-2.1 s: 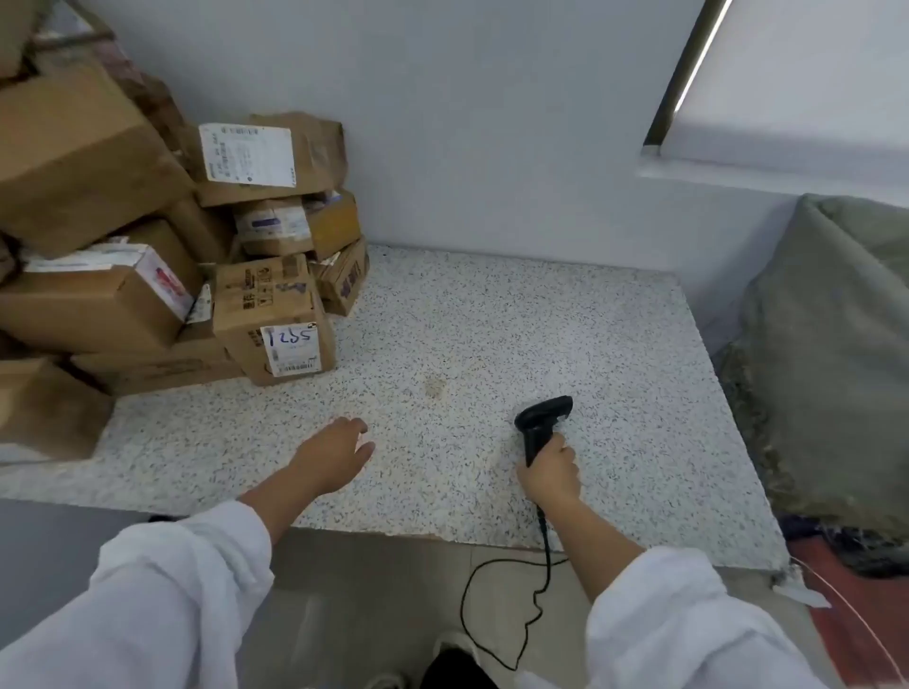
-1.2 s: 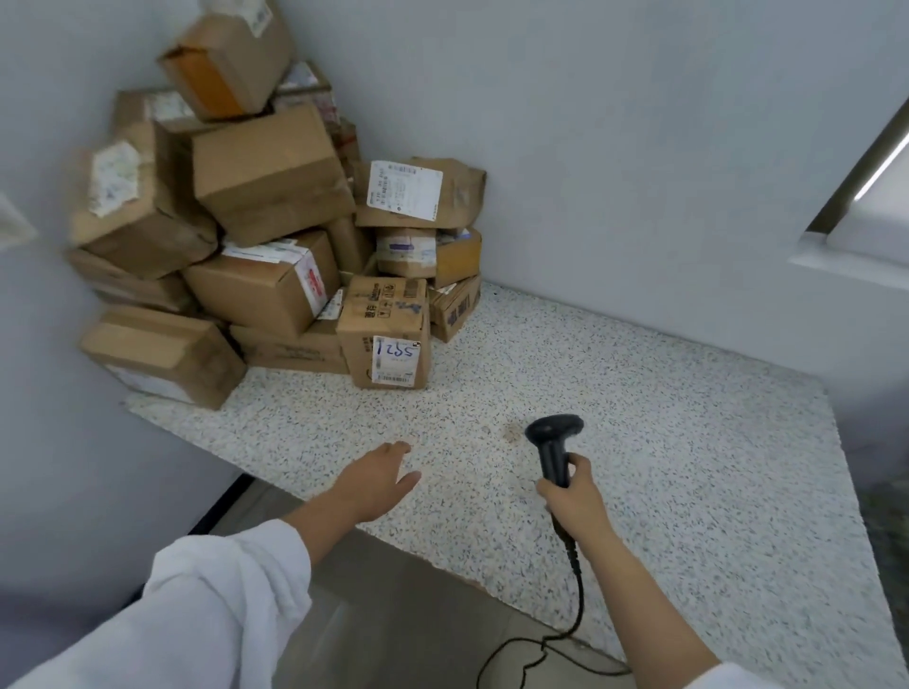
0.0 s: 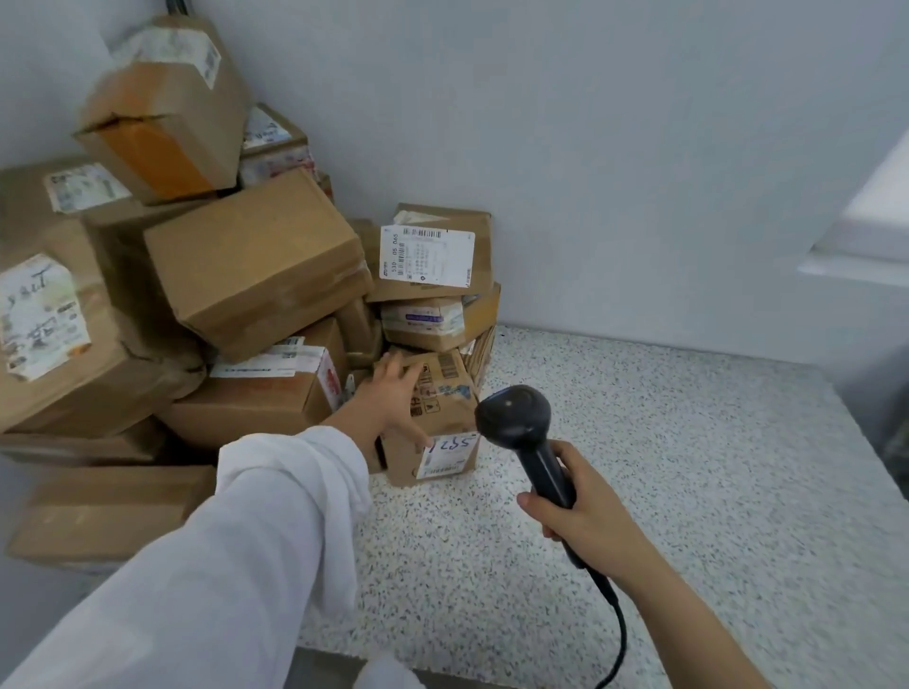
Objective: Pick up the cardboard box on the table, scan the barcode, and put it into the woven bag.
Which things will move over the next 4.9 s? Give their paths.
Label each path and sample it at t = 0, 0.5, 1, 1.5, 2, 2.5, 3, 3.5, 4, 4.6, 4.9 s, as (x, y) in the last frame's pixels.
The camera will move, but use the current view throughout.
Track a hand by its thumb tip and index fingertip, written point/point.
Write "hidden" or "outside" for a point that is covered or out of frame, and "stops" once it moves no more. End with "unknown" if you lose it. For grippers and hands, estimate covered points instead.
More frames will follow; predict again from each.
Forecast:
black handheld barcode scanner: (530, 443) (541, 442) (571, 446) (583, 459) (623, 474) (678, 496) (696, 515) (760, 594) (776, 626) (783, 597) (773, 580)
cardboard box with blue handwritten number: (430, 416) (432, 416) (434, 422) (457, 461) (493, 491) (542, 526) (554, 531) (557, 532) (561, 528) (566, 551) (568, 551)
left hand: (431, 442)/(417, 354) (421, 447)/(410, 358) (427, 459)/(411, 366) (451, 499)/(439, 400) (489, 490)/(463, 414) (524, 489)/(504, 470) (554, 540)/(511, 448) (578, 577)/(508, 471) (575, 575)/(507, 473) (571, 572)/(514, 482) (542, 618)/(558, 478)
right hand: (513, 494)/(522, 452) (522, 491)/(531, 451) (550, 492)/(562, 454) (564, 506)/(570, 463) (602, 520)/(608, 478) (656, 538)/(663, 502) (677, 563)/(685, 528) (756, 648)/(751, 621) (774, 681)/(768, 655) (779, 652)/(774, 626) (764, 633)/(764, 609)

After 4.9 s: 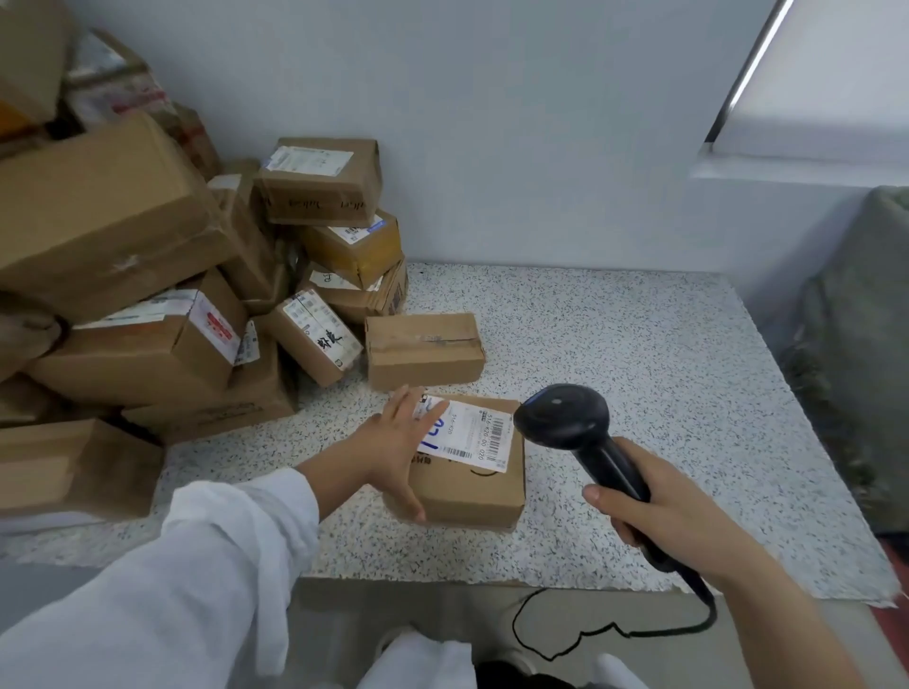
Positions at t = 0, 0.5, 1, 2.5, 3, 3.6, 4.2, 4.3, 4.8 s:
black handheld barcode scanner: (588, 445) (579, 469) (864, 583) outside outside outside outside outside outside
cardboard box with blue handwritten number: (462, 459) (475, 462) (634, 476) outside outside outside (869, 366) (879, 373) (881, 366)
left hand: (424, 515)/(443, 393) (429, 509)/(459, 405) (604, 548)/(627, 420) outside outside outside outside/(908, 348) outside outside
right hand: (575, 489)/(580, 470) (553, 508)/(566, 489) (817, 616)/(837, 583) outside outside outside outside outside outside

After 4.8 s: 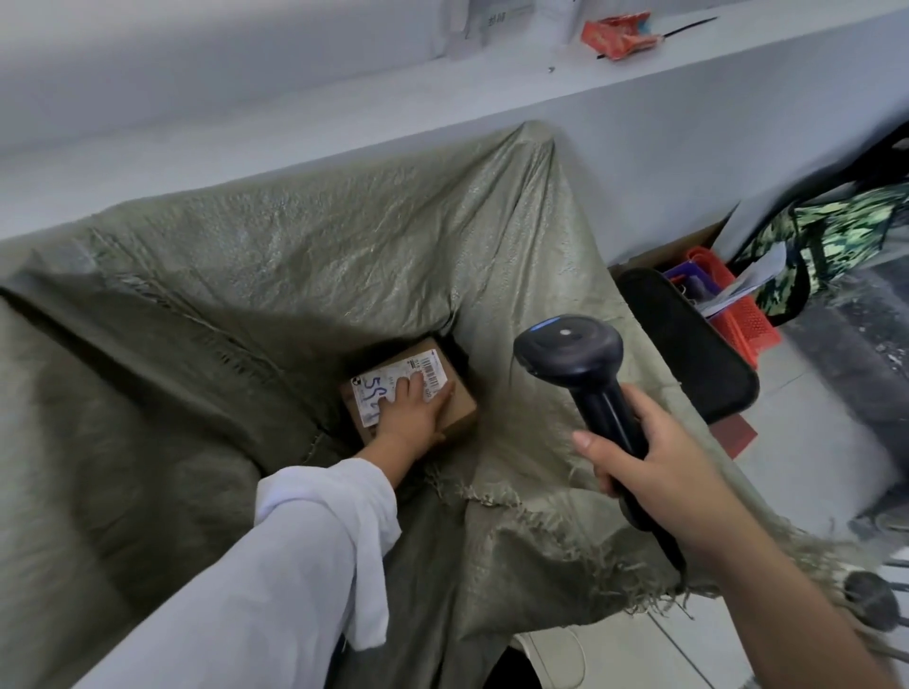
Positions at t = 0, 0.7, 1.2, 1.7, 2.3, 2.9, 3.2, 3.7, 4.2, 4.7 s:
black handheld barcode scanner: (592, 385) (677, 631) hidden hidden hidden hidden hidden hidden hidden hidden
cardboard box with blue handwritten number: (406, 392) (387, 390) (387, 390) (387, 390) hidden hidden hidden hidden hidden hidden
left hand: (442, 430)/(449, 372) (428, 572)/(395, 515) outside unknown
right hand: (565, 431)/(581, 410) outside/(658, 664) outside unknown

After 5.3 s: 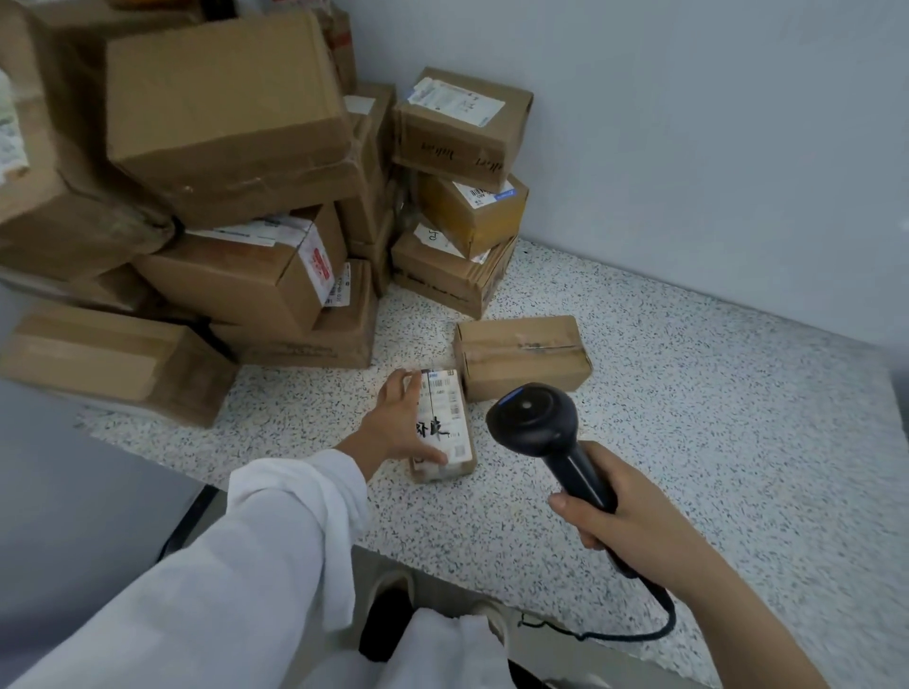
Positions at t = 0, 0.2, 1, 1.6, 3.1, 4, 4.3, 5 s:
black handheld barcode scanner: (557, 448) (567, 474) (605, 515) (617, 512) hidden hidden outside outside
small cardboard box with black handwritten characters: (440, 423) (452, 447) (473, 461) (470, 454) outside outside outside outside
left hand: (448, 457)/(415, 364) (459, 487)/(428, 387) (502, 518)/(427, 437) (484, 506)/(420, 444) outside outside outside outside
right hand: (542, 495)/(547, 465) (557, 522)/(556, 491) (611, 567)/(599, 532) (618, 563)/(605, 526) unknown

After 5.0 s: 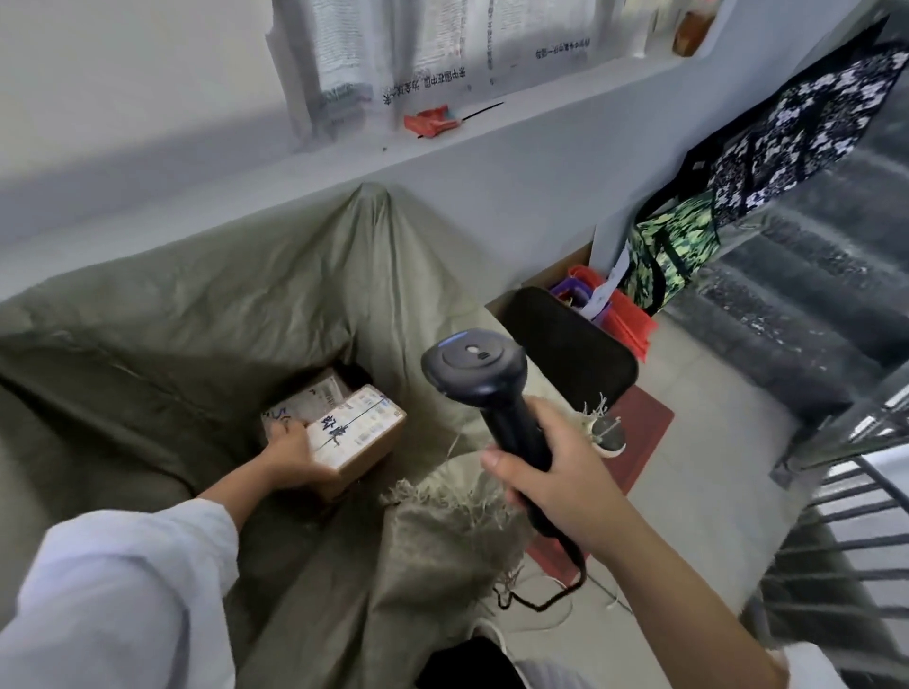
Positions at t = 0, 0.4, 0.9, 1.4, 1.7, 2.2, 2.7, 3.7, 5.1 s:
black handheld barcode scanner: (498, 403) (463, 384) (445, 391) (469, 405) (500, 443) (355, 688) hidden hidden hidden
small cardboard box with black handwritten characters: (352, 435) (389, 479) (375, 477) (364, 487) (357, 495) (357, 495) (357, 495) hidden hidden
left hand: (343, 471)/(291, 417) (361, 514)/(348, 441) (363, 489)/(340, 470) (379, 465)/(373, 474) (390, 446)/(368, 445) outside unknown
right hand: (476, 447)/(486, 416) (439, 426)/(444, 396) (423, 431)/(428, 396) (444, 449)/(452, 411) (483, 496)/(484, 460) outside unknown

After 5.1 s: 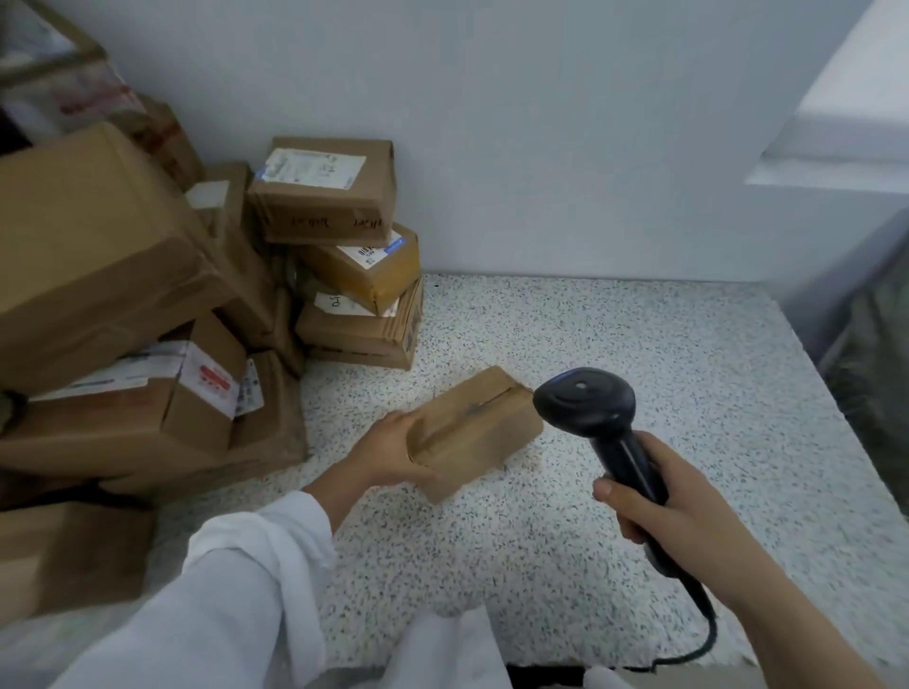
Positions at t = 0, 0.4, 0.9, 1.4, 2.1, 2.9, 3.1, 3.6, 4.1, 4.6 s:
black handheld barcode scanner: (608, 433) (614, 462) (630, 481) (613, 495) (573, 509) (574, 506) (578, 508) (642, 529) outside outside
oblong taped cardboard box with white label: (472, 430) (445, 411) (452, 410) (454, 422) (461, 420) (464, 423) (464, 423) (471, 424) (703, 447) outside
left hand: (441, 470)/(422, 406) (412, 429)/(389, 395) (427, 452)/(405, 389) (453, 491)/(396, 421) (471, 494)/(398, 421) (474, 497)/(402, 424) (475, 498)/(403, 423) (476, 495)/(408, 423) (706, 551)/(631, 421) outside
right hand: (587, 481)/(595, 460) (592, 514)/(600, 487) (604, 536)/(610, 499) (592, 548)/(598, 509) (561, 564)/(565, 532) (560, 558)/(571, 536) (563, 561)/(572, 537) (616, 585)/(627, 555) outside outside

